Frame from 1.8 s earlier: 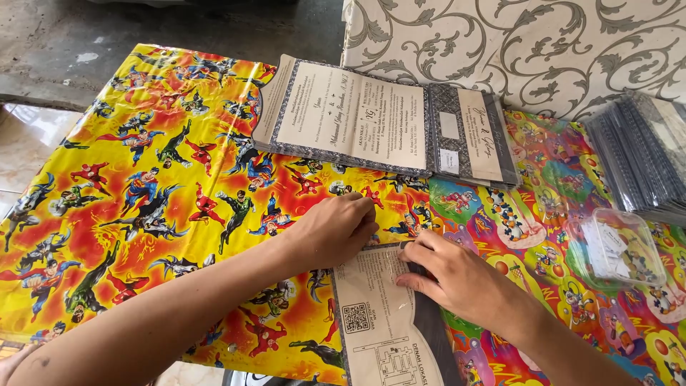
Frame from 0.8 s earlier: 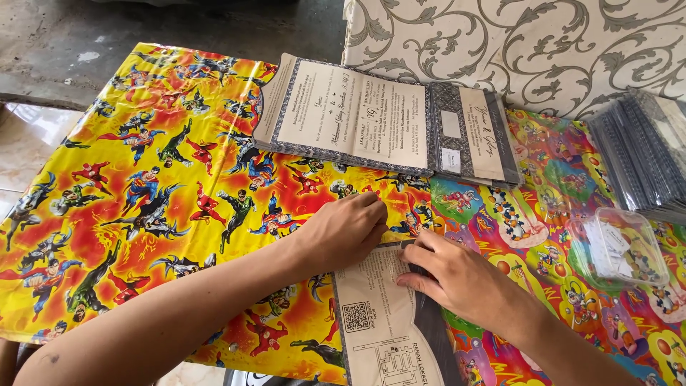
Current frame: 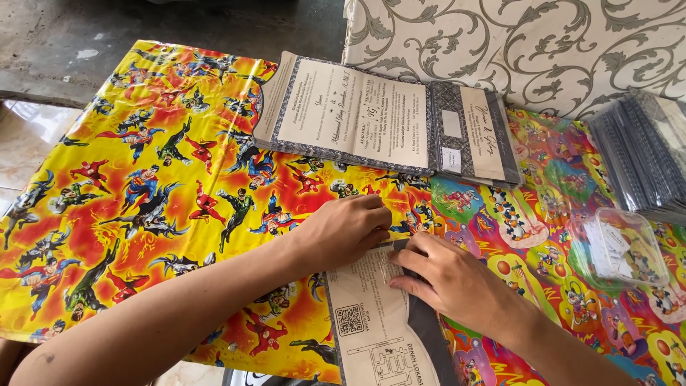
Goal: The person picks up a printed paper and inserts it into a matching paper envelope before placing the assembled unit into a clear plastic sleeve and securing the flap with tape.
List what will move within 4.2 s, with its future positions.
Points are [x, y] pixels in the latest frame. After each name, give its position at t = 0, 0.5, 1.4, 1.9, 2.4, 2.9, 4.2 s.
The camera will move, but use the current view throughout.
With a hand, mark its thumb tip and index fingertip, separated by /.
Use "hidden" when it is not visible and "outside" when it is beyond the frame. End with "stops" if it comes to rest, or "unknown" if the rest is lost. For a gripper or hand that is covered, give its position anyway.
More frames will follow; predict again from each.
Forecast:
folded invitation in clear sleeve: [388, 327] [385, 325] [382, 324] [381, 323] [384, 310] [387, 310] [387, 316]
left hand: [391, 233]/[380, 231] [392, 224]/[378, 222] [393, 233]/[388, 217] [386, 224]/[376, 224] [383, 207]/[377, 208] [380, 198]/[368, 201] [380, 207]/[377, 214]
right hand: [392, 284]/[393, 268] [391, 285]/[398, 271] [388, 280]/[382, 258] [386, 282]/[378, 260] [404, 248]/[411, 214] [402, 247]/[402, 218] [399, 254]/[392, 228]

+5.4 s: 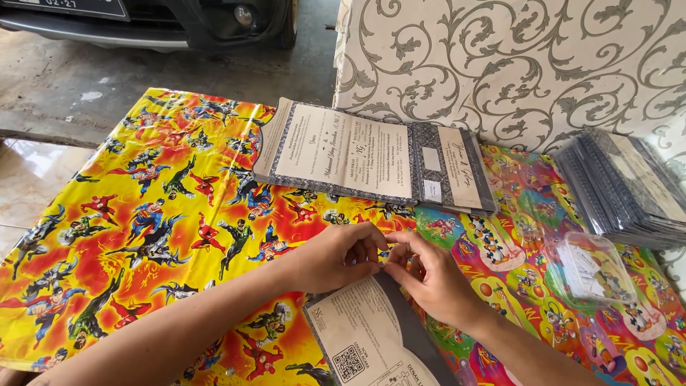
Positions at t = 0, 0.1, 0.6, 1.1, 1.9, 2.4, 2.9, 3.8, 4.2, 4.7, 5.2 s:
folded invitation in clear sleeve: [381, 346] [380, 345] [393, 318] [396, 314] [420, 291] [412, 232] [372, 253] [282, 275] [288, 270] stops
small white paper label: hidden hidden hidden hidden hidden hidden hidden hidden hidden [603, 226] [408, 260]
left hand: [375, 267]/[383, 253] [374, 262]/[382, 245] [355, 265]/[359, 240] [350, 254]/[353, 242] [391, 329]/[390, 272] [376, 271]/[385, 262] [349, 304]/[328, 279] [305, 276]/[316, 229] [368, 275]/[370, 220] [369, 266]/[383, 230] [361, 259]/[380, 226]
right hand: [387, 269]/[382, 242] [388, 264]/[382, 240] [410, 231]/[405, 229] [397, 246]/[400, 215] [461, 205]/[463, 200] [499, 194]/[507, 187] [478, 205]/[478, 191] [577, 259]/[586, 255] [594, 267]/[614, 245] [599, 243]/[619, 217] [419, 268]/[398, 251]

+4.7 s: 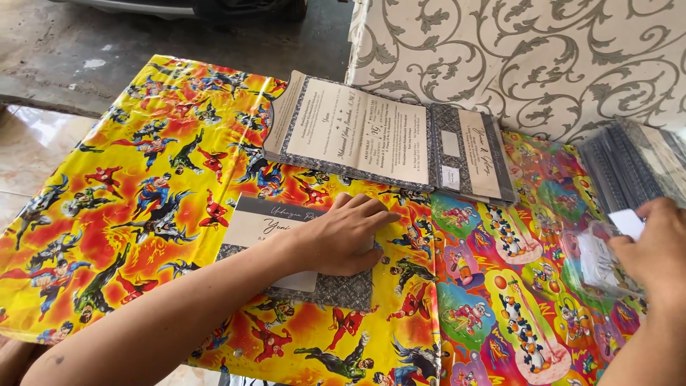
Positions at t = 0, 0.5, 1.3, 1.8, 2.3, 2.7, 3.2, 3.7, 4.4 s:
folded invitation in clear sleeve: [298, 253] [299, 253] [300, 254] [302, 254] [301, 254] [302, 254] [304, 260] [314, 254] [319, 255]
small white paper label: [627, 223] [424, 249] [391, 254] [394, 267] [385, 263] [382, 254] [383, 262] [392, 272] [388, 266]
left hand: [384, 254]/[399, 217] [375, 246]/[397, 213] [378, 224]/[384, 222] [373, 237]/[388, 228] [374, 224]/[394, 220] [362, 216]/[359, 209] [367, 216]/[369, 220] [367, 204]/[368, 202] [364, 194]/[365, 193]
right hand: [621, 240]/[645, 214] [435, 258]/[414, 240] [402, 264]/[390, 254] [404, 262]/[395, 256] [397, 272]/[386, 255] [394, 270]/[394, 248] [397, 263]/[388, 263] [399, 258]/[390, 256] [418, 266]/[400, 242]

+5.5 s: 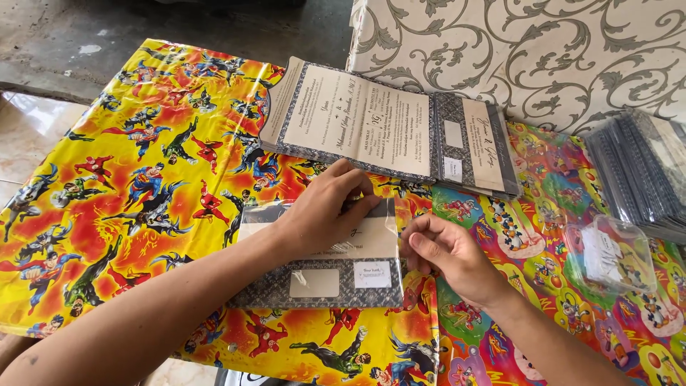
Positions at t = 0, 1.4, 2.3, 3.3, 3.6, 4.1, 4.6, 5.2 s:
folded invitation in clear sleeve: [317, 255] [310, 305] [308, 306] [308, 313] [322, 308] [328, 308] [334, 309] [329, 284]
small white paper label: [372, 274] [370, 327] [368, 328] [369, 336] [386, 323] [391, 325] [395, 322] [389, 274]
left hand: [373, 199]/[370, 195] [394, 253]/[392, 247] [389, 253]/[392, 249] [389, 261]/[389, 241] [387, 253]/[398, 220] [391, 258]/[409, 216] [394, 255]/[406, 212] [371, 209]/[372, 193]
right hand: [413, 239]/[403, 240] [416, 237]/[396, 232] [402, 252]/[396, 244] [404, 252]/[400, 224] [409, 253]/[397, 218] [404, 261]/[391, 224] [407, 267]/[398, 239] [402, 245]/[385, 249]

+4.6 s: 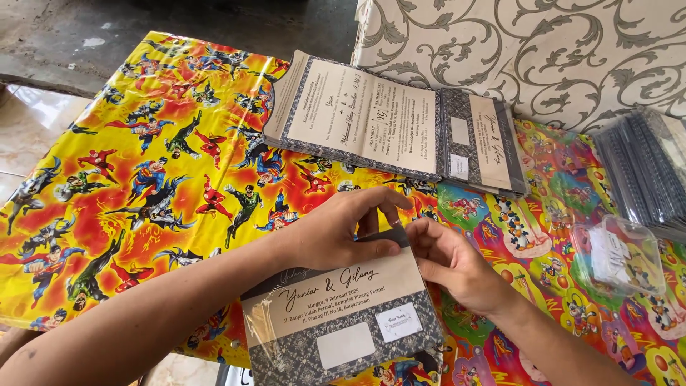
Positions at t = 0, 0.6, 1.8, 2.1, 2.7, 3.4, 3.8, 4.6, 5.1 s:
folded invitation in clear sleeve: [337, 308] [331, 282] [351, 257] [372, 197] [489, 139] [479, 137] stops
small white paper label: [398, 322] [393, 273] [404, 233] [402, 180] [482, 157] [471, 156] stops
unfolded printed invitation: [357, 115] [357, 115] [357, 115] [357, 115] [357, 115] [355, 117] [349, 116] [361, 86] [345, 133]
left hand: [398, 254]/[410, 210] [375, 206]/[376, 190] [362, 172]/[350, 187] [325, 134]/[323, 146] [342, 169]/[339, 153] [312, 143]/[314, 142] [290, 128]/[298, 130] [263, 92]/[270, 102] [284, 119]/[288, 116]
right hand: [410, 266]/[402, 237] [406, 243]/[389, 247] [442, 215]/[432, 253] [416, 248]/[413, 259] [515, 179]/[538, 155] [490, 186]/[497, 166] [482, 187]/[498, 163] [536, 199]/[554, 185] [623, 156]/[623, 150]

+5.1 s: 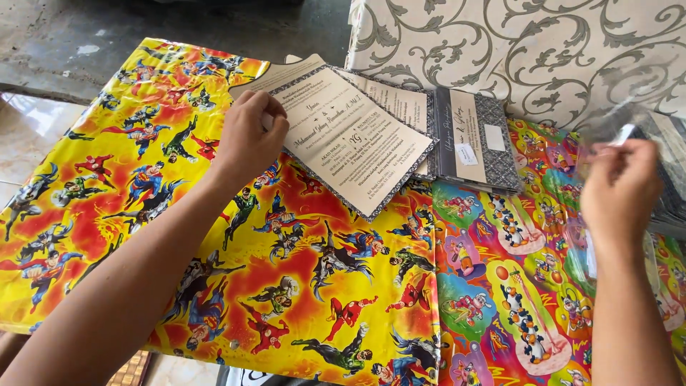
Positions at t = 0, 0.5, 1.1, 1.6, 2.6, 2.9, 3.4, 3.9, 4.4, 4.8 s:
empty clear plastic sleeve: [616, 123] [392, 204] [399, 191] [402, 211] [407, 206] [408, 209] stops
left hand: [281, 121]/[285, 118] [322, 131]/[305, 117] [351, 177]/[349, 180] [365, 206]/[368, 198] [362, 197]/[359, 193] [363, 198]/[360, 194] [359, 203]/[359, 199] [370, 218]/[362, 211] [362, 202]/[365, 200] [361, 201]/[360, 199]
right hand: [614, 152]/[613, 146] [409, 266]/[413, 271] [463, 200]/[471, 178] [468, 213]/[457, 211] [480, 196]/[485, 198] [479, 199]/[496, 195] [475, 211]/[485, 205] [471, 212]/[472, 200] [461, 221]/[486, 221] [462, 220]/[469, 202]

